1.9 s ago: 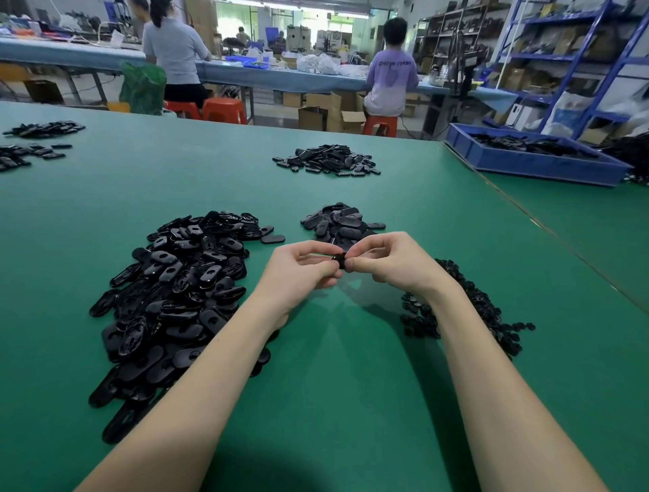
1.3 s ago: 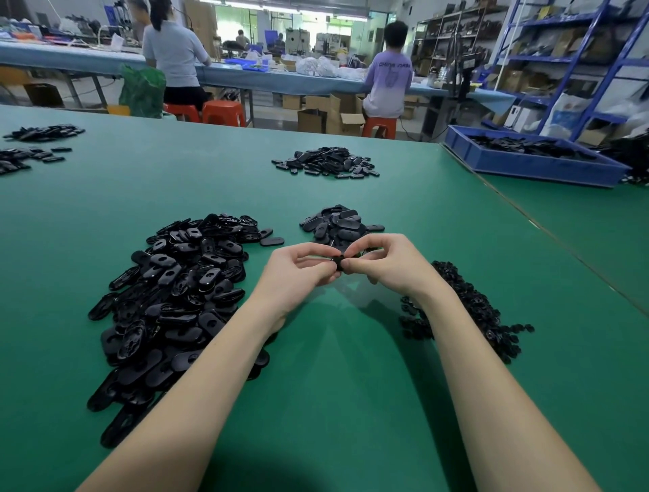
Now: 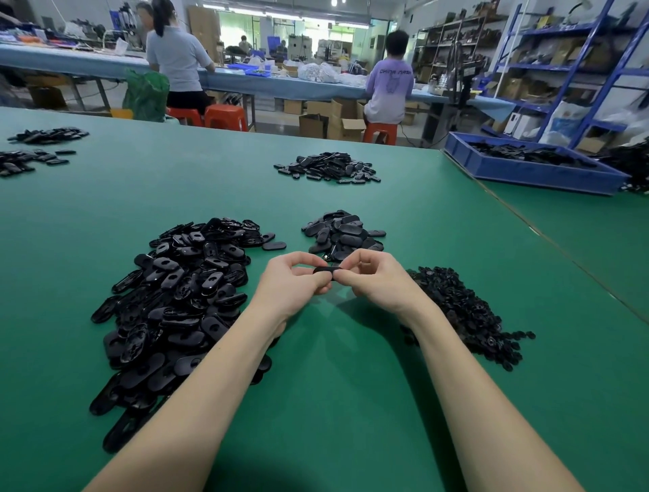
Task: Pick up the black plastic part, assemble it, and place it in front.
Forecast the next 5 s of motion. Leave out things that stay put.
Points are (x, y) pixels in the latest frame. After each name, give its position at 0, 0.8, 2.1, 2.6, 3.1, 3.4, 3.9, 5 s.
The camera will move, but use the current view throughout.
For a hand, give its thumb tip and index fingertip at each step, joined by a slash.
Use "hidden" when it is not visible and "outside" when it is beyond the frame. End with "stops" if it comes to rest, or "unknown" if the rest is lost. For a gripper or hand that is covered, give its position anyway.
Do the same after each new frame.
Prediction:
black oval plastic shell: hidden hidden hidden hidden (244, 288) (271, 275) (340, 300) (344, 287)
small black round button: hidden hidden hidden (375, 327) (375, 327) (375, 327) (375, 327) (365, 314)
left hand: (329, 280)/(325, 270) (316, 279)/(322, 273) (318, 257)/(321, 257) (237, 288)/(237, 287) (241, 293)/(250, 284) (270, 281)/(278, 271) (349, 295)/(349, 289) (333, 283)/(335, 279)
right hand: (334, 273)/(342, 274) (352, 252)/(351, 256) (329, 272)/(337, 285) (294, 284)/(302, 289) (294, 287)/(301, 293) (297, 284)/(304, 291) (368, 242)/(357, 249) (369, 317)/(364, 311)

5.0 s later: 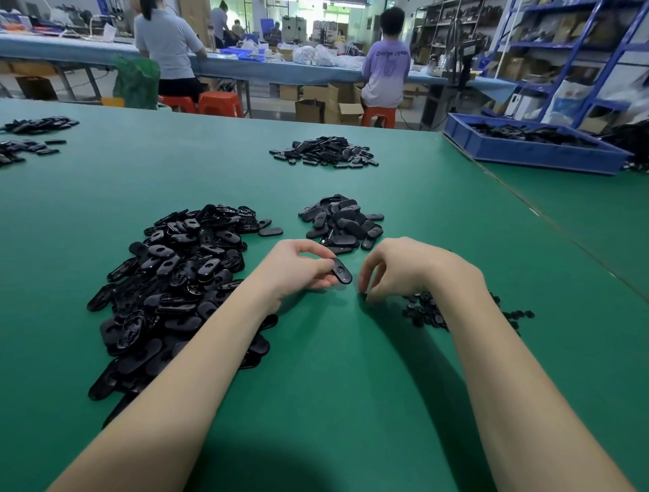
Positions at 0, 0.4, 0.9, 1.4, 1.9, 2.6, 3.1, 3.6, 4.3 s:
black oval plastic shell: (341, 271) (335, 266) (332, 246) (335, 227) (341, 228) (343, 231) (342, 242) (337, 250) (334, 224)
small black round button: (362, 295) (363, 278) (344, 243) (342, 223) (342, 225) hidden hidden hidden hidden
left hand: (330, 266)/(332, 263) (324, 270)/(330, 259) (333, 252)/(327, 239) (322, 223)/(324, 220) (333, 229)/(335, 223) (335, 234)/(338, 229) (337, 247)/(338, 238) (338, 258)/(336, 248) (337, 229)/(337, 219)
right hand: (366, 300)/(361, 294) (364, 277)/(361, 276) (355, 243)/(348, 243) (353, 227)/(349, 225) (344, 229)/(347, 228) (345, 232)/(351, 227) (342, 244)/(350, 243) (343, 253)/(352, 253) (362, 233)/(366, 234)

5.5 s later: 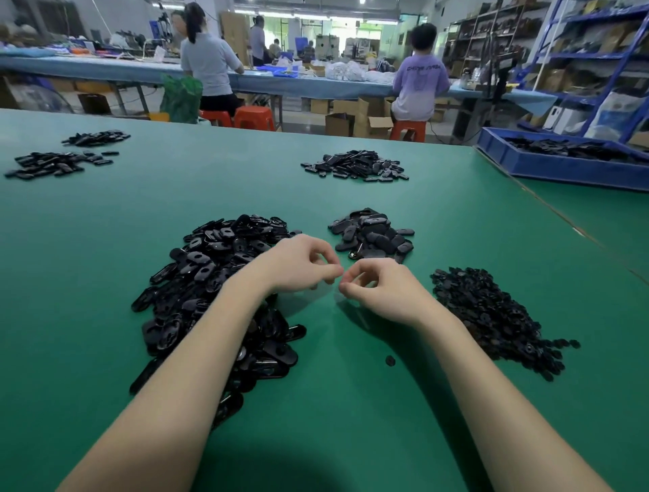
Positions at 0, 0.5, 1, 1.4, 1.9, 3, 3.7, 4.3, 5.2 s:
black oval plastic shell: (292, 334) (292, 334) (292, 333) (321, 294) (369, 271) (363, 263) (370, 265) (373, 266) (379, 269)
small black round button: (390, 361) (390, 361) (390, 361) (390, 361) (390, 361) (381, 321) (386, 282) (382, 264) (382, 266)
left hand: (341, 271)/(338, 275) (289, 319)/(291, 318) (300, 329)/(300, 322) (323, 284)/(325, 282) (361, 259)/(367, 256) (357, 268)/(360, 254) (362, 273)/(366, 260) (365, 273)/(370, 259) (373, 275)/(378, 261)
right hand: (342, 286)/(344, 288) (328, 290)/(330, 294) (327, 292)/(330, 298) (333, 280)/(332, 285) (369, 274)/(373, 271) (386, 323)/(377, 318) (394, 285)/(389, 281) (392, 270)/(388, 266) (387, 272)/(386, 269)

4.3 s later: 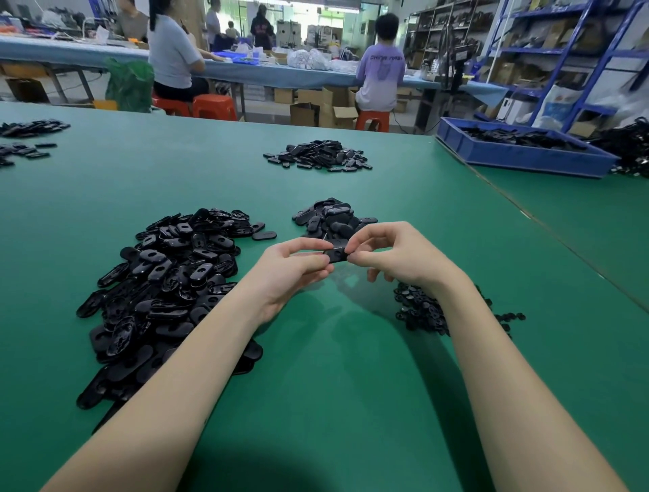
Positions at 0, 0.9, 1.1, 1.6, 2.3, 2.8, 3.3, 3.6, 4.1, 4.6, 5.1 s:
black oval plastic shell: (336, 255) (342, 257) (340, 257) (341, 260) (336, 261) (336, 262) (338, 261) (335, 262) (335, 227) (344, 207) hidden
left hand: (328, 263)/(332, 248) (335, 264)/(340, 250) (334, 263)/(340, 250) (328, 260)/(337, 250) (337, 267)/(333, 258) (338, 269)/(333, 262) (339, 269)/(336, 260) (335, 269)/(333, 261) (339, 237)/(331, 229) (346, 201)/(337, 204) (310, 219)/(309, 222)
right hand: (354, 257)/(350, 254) (349, 260)/(348, 257) (345, 262)/(348, 258) (338, 258)/(347, 261) (342, 269)/(348, 267) (341, 267)/(350, 266) (347, 269)/(352, 267) (340, 267)/(350, 265) (355, 239)/(357, 242) (348, 253)/(346, 258) (342, 258)/(341, 263)

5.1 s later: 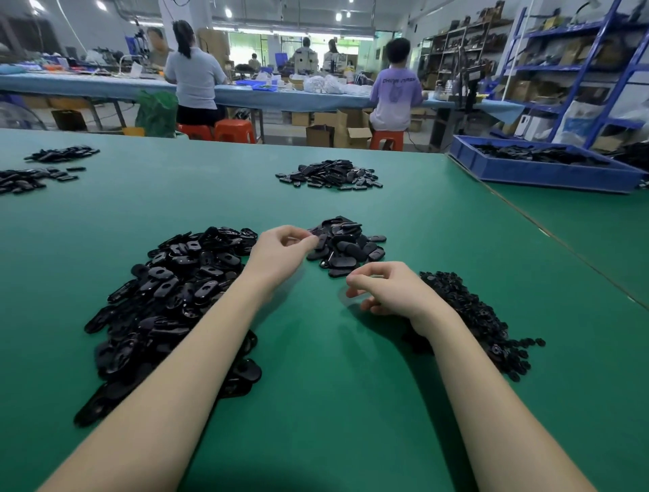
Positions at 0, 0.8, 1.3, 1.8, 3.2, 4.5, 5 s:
black oval plastic shell: hidden (230, 306) (236, 302) (320, 281) (354, 283) (353, 272) (350, 270)
small black round button: hidden hidden hidden hidden (372, 277) (356, 270) (353, 267)
left hand: (316, 238)/(315, 240) (233, 292)/(239, 289) (243, 301)/(242, 296) (324, 272)/(327, 262) (343, 283)/(341, 276) (345, 260)/(355, 259) (342, 265)/(347, 262)
right hand: (348, 277)/(347, 282) (283, 303)/(286, 309) (280, 306)/(286, 309) (352, 282)/(349, 289) (381, 284)/(370, 278) (353, 274)/(368, 264) (350, 273)/(363, 270)

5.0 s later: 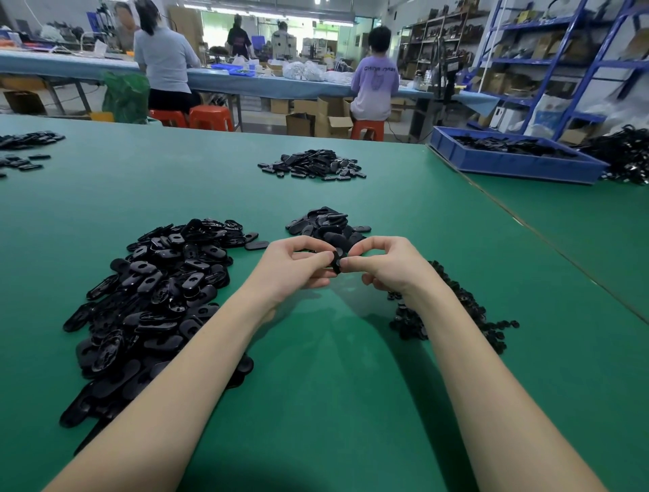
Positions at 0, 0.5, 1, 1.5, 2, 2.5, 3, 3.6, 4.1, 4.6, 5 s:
black oval plastic shell: (338, 261) (336, 255) (335, 260) (335, 264) (334, 271) (327, 243) hidden hidden hidden hidden hidden
black oval plastic shell: hidden hidden hidden hidden hidden hidden hidden hidden hidden (208, 242) (239, 233)
left hand: (329, 256)/(334, 253) (325, 248)/(337, 241) (330, 261)/(327, 254) (333, 269)/(328, 259) (333, 274)/(328, 265) (334, 247)/(330, 239) (319, 251)/(314, 243) (209, 246)/(232, 230) (202, 250)/(222, 247) (203, 252)/(216, 246) (240, 240)/(251, 224)
right hand: (338, 263)/(350, 260) (337, 251)/(345, 259) (338, 262)/(343, 263) (339, 267)/(344, 268) (337, 271)/(345, 272) (350, 253)/(353, 257) (338, 266)/(337, 268) (279, 295)/(279, 298) (274, 299)/(274, 303) (275, 298)/(276, 304) (289, 291)/(289, 295)

